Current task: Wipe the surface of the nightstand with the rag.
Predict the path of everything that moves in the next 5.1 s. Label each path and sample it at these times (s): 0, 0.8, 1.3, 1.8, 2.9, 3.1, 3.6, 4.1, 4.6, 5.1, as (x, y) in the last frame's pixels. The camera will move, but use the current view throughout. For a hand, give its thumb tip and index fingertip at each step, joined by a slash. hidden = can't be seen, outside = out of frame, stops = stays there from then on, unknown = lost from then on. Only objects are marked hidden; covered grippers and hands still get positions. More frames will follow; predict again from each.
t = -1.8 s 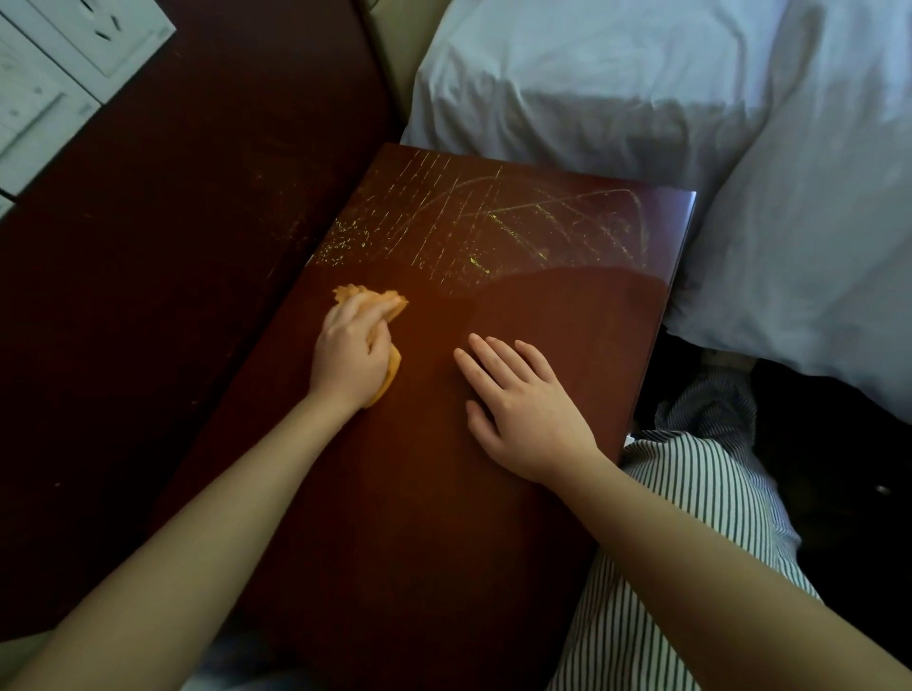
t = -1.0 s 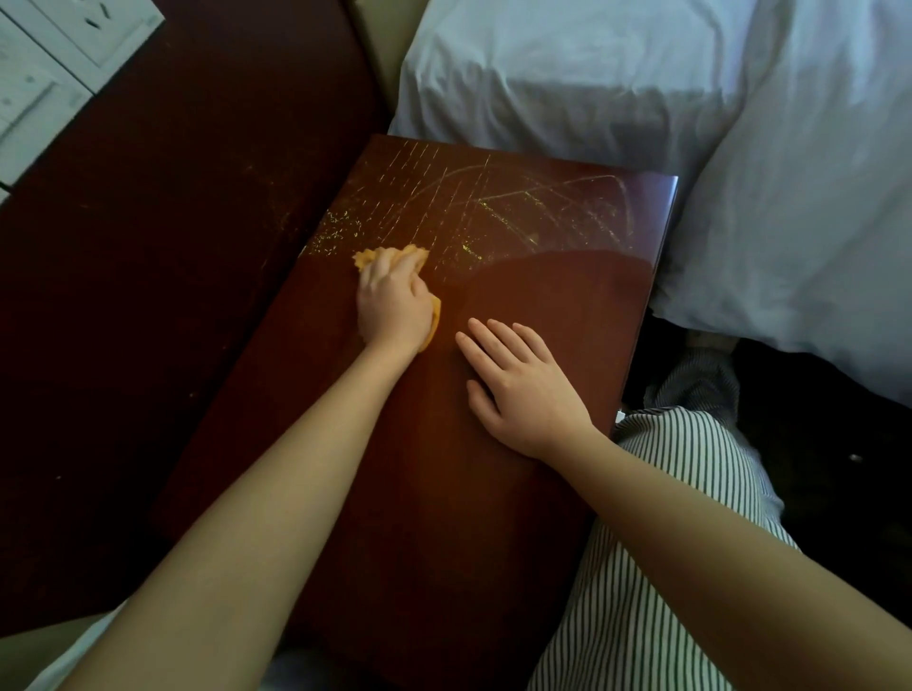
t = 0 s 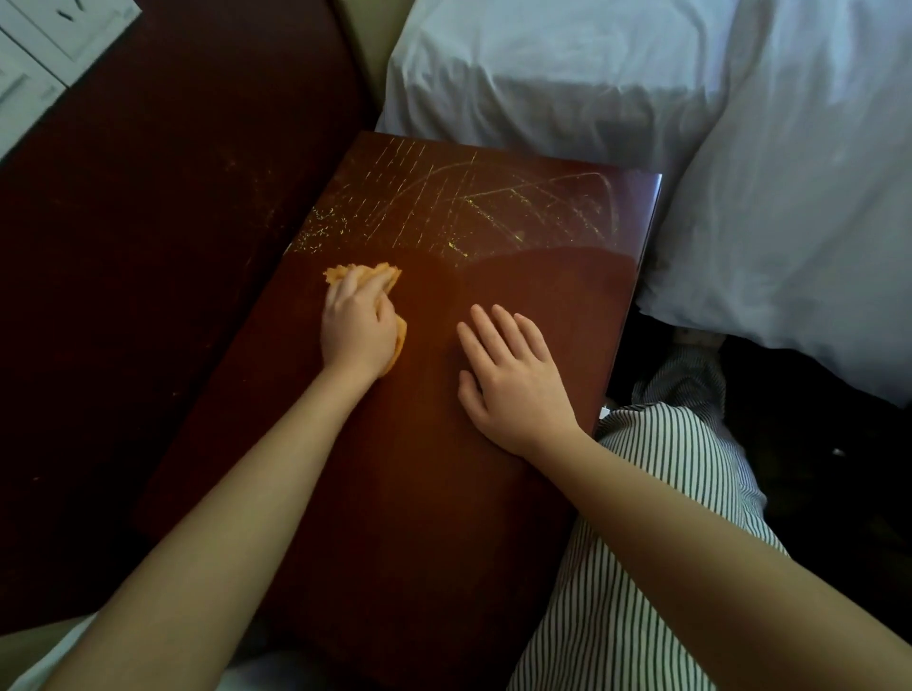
orange rag: (372, 309) (423, 291) (415, 300) (421, 319) (488, 293) (489, 333) (488, 286) (467, 280) (490, 328) (552, 303)
left hand: (379, 291)/(390, 264) (425, 271)/(428, 242) (419, 279)/(422, 251) (429, 299)/(442, 270) (495, 273)/(503, 247) (502, 319)/(518, 295) (497, 267)/(504, 242) (471, 258)/(472, 233) (502, 307)/(516, 283) (565, 284)/(581, 258)
right hand: (464, 365)/(469, 328) (481, 358)/(502, 320) (480, 358)/(498, 320) (485, 359)/(501, 322) (560, 334)/(551, 293) (553, 333)/(550, 280) (564, 330)/(560, 282) (584, 331)/(582, 284) (606, 328)/(602, 276) (616, 340)/(602, 288)

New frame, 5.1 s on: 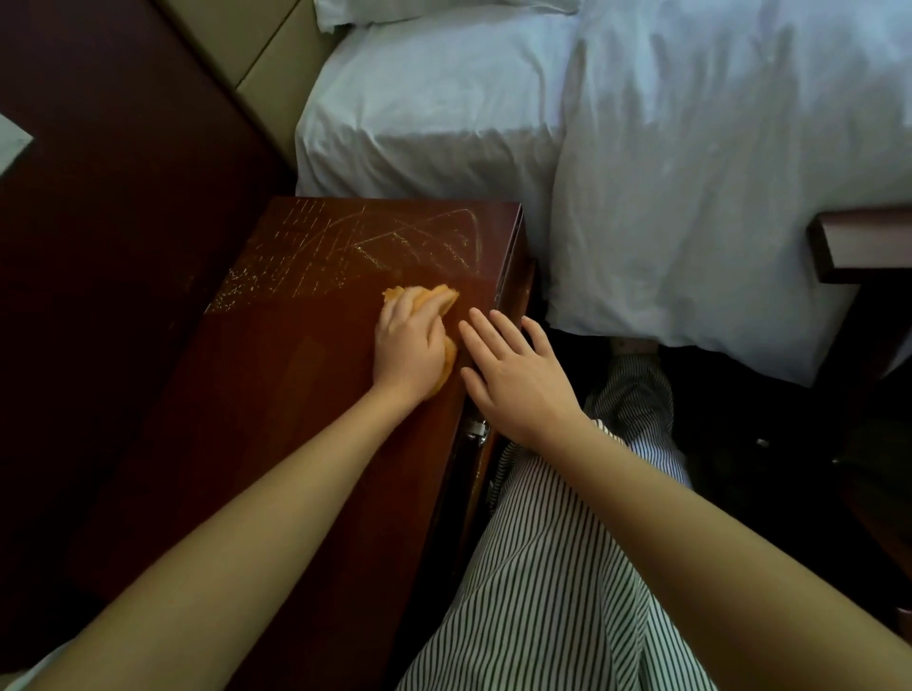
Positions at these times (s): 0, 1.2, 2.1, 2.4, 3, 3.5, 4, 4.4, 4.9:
orange rag: (426, 331) (428, 300) (465, 329) (418, 313) (406, 323) (458, 336) (459, 292) (396, 327) (457, 333)
left hand: (433, 313)/(449, 287) (431, 280)/(435, 256) (475, 310)/(494, 286) (423, 292)/(431, 267) (417, 302)/(432, 276) (468, 321)/(487, 296) (465, 271)/(474, 246) (403, 307)/(409, 279) (465, 312)/(480, 285)
right hand: (456, 360)/(458, 313) (505, 350)/(513, 303) (514, 350)/(529, 300) (512, 350)/(528, 299) (513, 345)/(530, 297) (506, 335)/(517, 288) (511, 328)/(526, 283) (513, 331)/(525, 288) (506, 326)/(520, 283)

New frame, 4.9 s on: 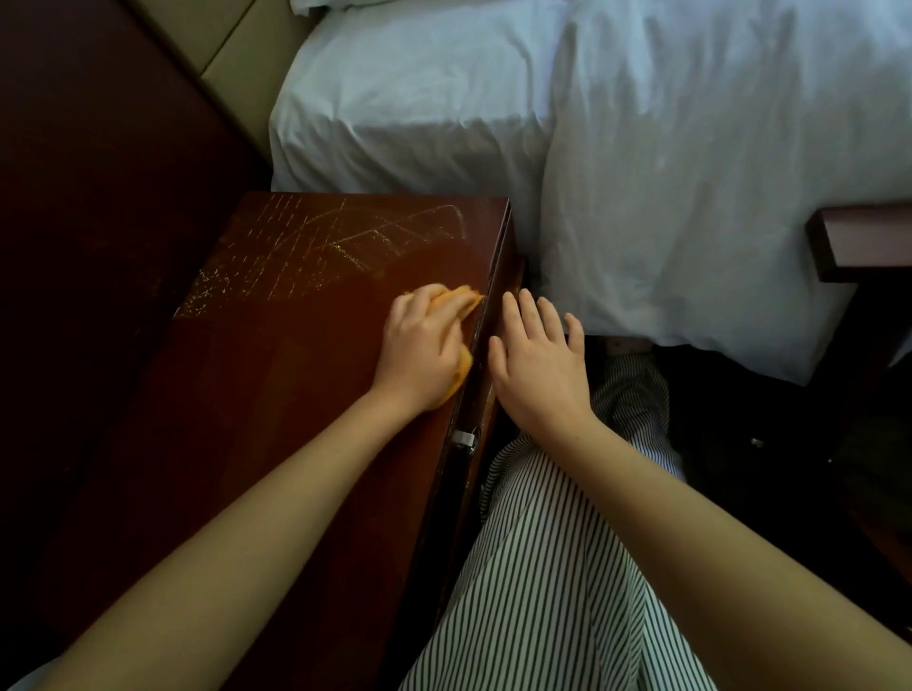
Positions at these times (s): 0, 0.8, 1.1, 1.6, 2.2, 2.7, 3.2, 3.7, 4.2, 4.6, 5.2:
orange rag: (443, 338) (395, 357) (397, 304) (309, 405) (168, 364) (167, 372) (172, 368) (183, 360) (192, 340) stops
left hand: (452, 316)/(467, 286) (404, 338)/(421, 309) (402, 284)/(407, 256) (315, 388)/(339, 361) (162, 346)/(159, 321) (162, 350)/(178, 327) (168, 347)/(190, 327) (182, 345)/(205, 320) (186, 321)/(207, 298) (180, 313)/(192, 288) (183, 321)/(187, 295)
right hand: (495, 331)/(510, 284) (491, 331)/(505, 282) (462, 357)/(467, 315) (399, 384)/(399, 338) (317, 408)/(309, 365) (319, 410)/(314, 369) (321, 409)/(316, 369) stops

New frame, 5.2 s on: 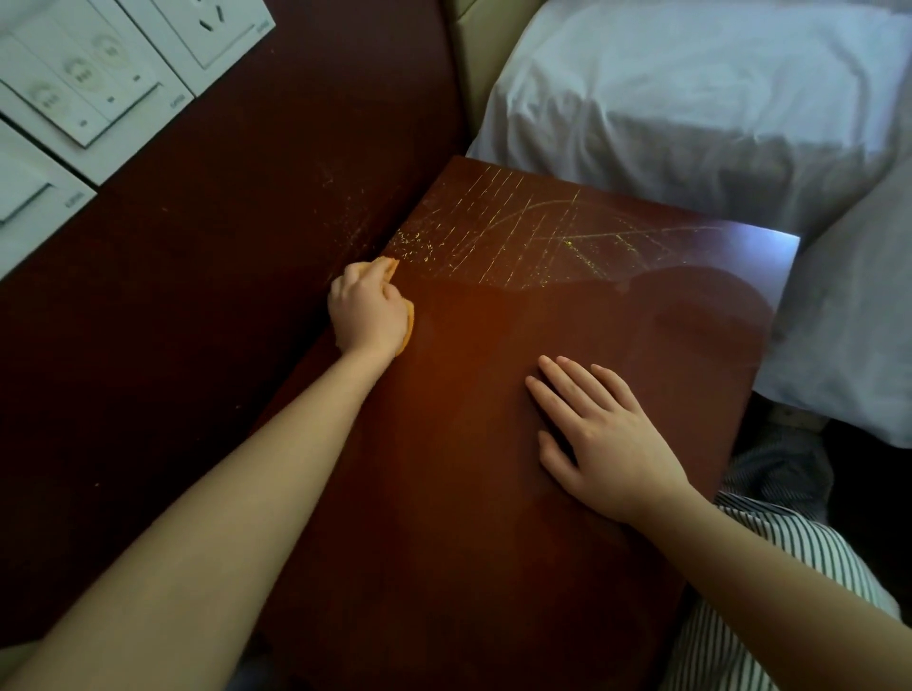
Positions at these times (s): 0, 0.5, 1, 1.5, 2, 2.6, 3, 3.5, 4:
orange rag: (383, 301) (387, 340) (395, 300) (381, 278) (401, 313) (416, 329) (394, 297) (455, 351) (454, 318)
left hand: (379, 282)/(385, 254) (394, 319)/(411, 291) (396, 281)/(413, 258) (380, 254)/(386, 232) (407, 291)/(425, 269) (420, 306)/(432, 280) (395, 276)/(399, 250) (462, 328)/(481, 300) (460, 298)/(472, 270)

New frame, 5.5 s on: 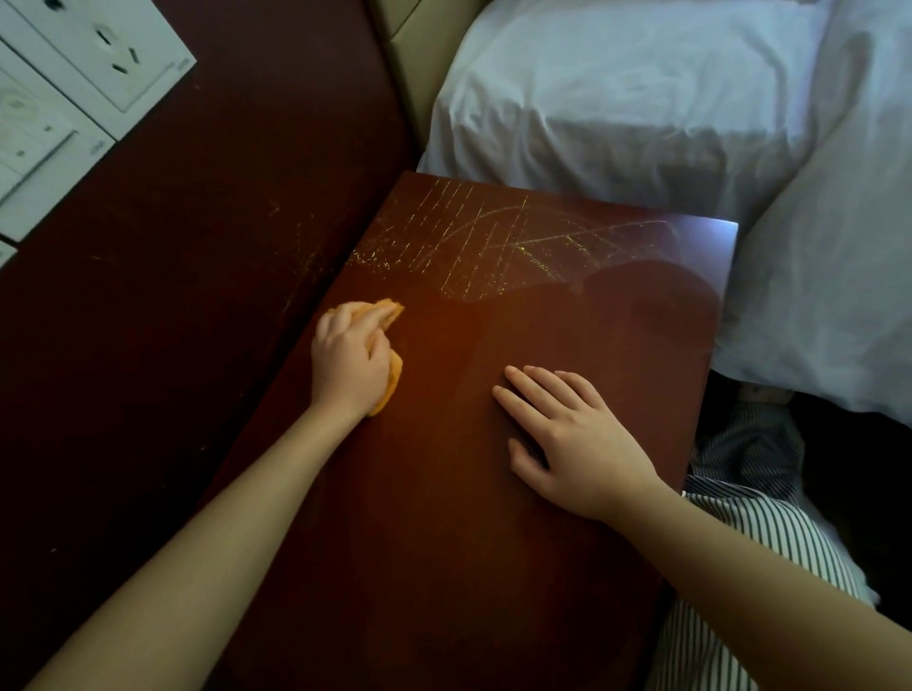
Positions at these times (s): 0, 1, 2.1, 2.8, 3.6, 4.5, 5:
orange rag: (370, 350) (425, 328) (422, 315) (448, 333) (431, 378) (441, 342) (453, 363)
left hand: (375, 325)/(389, 298) (430, 308)/(445, 280) (423, 295)/(430, 266) (455, 314)/(476, 289) (441, 363)/(466, 338) (447, 322)/(444, 292) (462, 338)/(474, 306)
right hand: (511, 437)/(502, 392) (510, 437)/(501, 393) (510, 437)/(501, 393) (509, 437)/(500, 392) (540, 431)/(512, 394) (585, 404)/(582, 358) (585, 401)/(581, 361)

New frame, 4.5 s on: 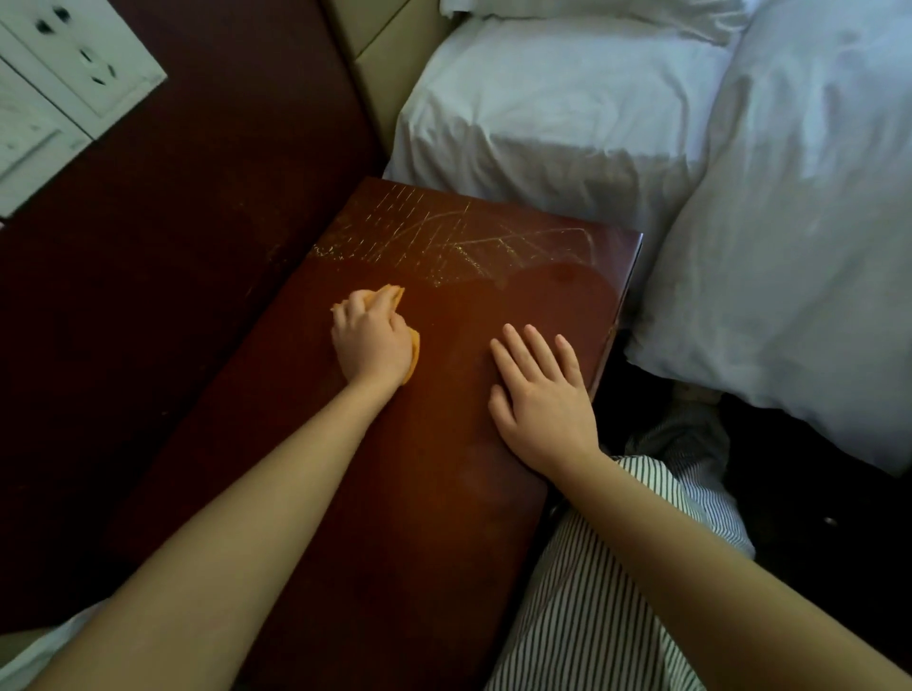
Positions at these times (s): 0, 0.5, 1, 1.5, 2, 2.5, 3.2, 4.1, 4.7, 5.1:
orange rag: (383, 328) (391, 345) (431, 353) (447, 321) (427, 312) (445, 353) (445, 340) (493, 316) (502, 324) (566, 332)
left hand: (388, 309)/(389, 284) (399, 323)/(413, 296) (440, 336)/(466, 312) (452, 303)/(460, 276) (430, 291)/(433, 265) (454, 332)/(470, 307) (454, 317)/(464, 291) (498, 297)/(497, 270) (512, 303)/(522, 276) (579, 316)/(603, 292)
right hand: (494, 381)/(501, 345) (494, 379)/(501, 347) (494, 380)/(501, 347) (501, 371)/(510, 342) (513, 374)/(510, 345) (533, 364)/(534, 322) (555, 359)/(565, 315) (581, 368)/(595, 320) (609, 369)/(626, 327) (618, 365)/(635, 326)

